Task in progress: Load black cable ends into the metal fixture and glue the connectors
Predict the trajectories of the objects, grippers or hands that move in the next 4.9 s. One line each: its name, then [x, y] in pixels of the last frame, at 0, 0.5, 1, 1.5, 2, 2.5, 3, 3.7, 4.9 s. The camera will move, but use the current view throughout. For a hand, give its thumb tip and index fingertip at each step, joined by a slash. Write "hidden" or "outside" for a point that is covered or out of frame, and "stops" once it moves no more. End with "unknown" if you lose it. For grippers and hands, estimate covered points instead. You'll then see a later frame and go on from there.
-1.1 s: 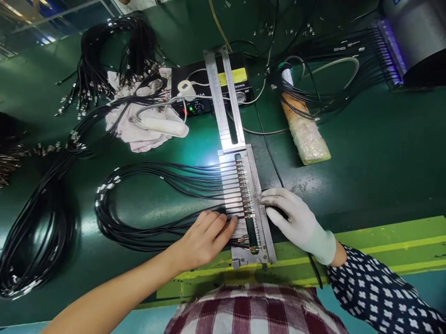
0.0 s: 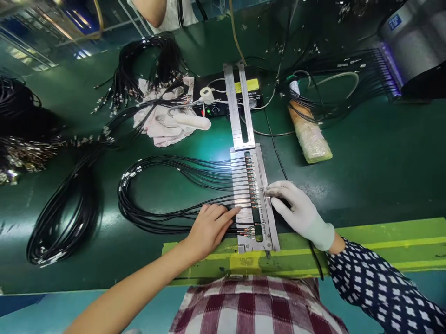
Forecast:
left hand: [230, 222]/[239, 211] [230, 220]/[235, 219] [232, 216]/[234, 220] [231, 218]/[241, 214] [226, 231]/[235, 221] [225, 232]/[229, 236] [225, 235]/[230, 230] [233, 222]/[244, 218] [226, 240]/[234, 239]
right hand: [272, 198]/[265, 196] [273, 203]/[265, 201] [273, 202]/[265, 200] [273, 202]/[266, 199] [273, 206]/[265, 203] [273, 208]/[266, 204] [272, 206]/[266, 202] [273, 207]/[266, 203] [275, 210]/[267, 207]

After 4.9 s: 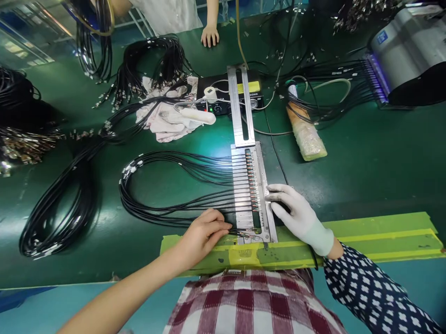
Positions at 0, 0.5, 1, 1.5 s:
left hand: [226, 231]/[234, 230] [238, 220]/[248, 214] [239, 216]/[250, 214] [232, 224]/[247, 215]

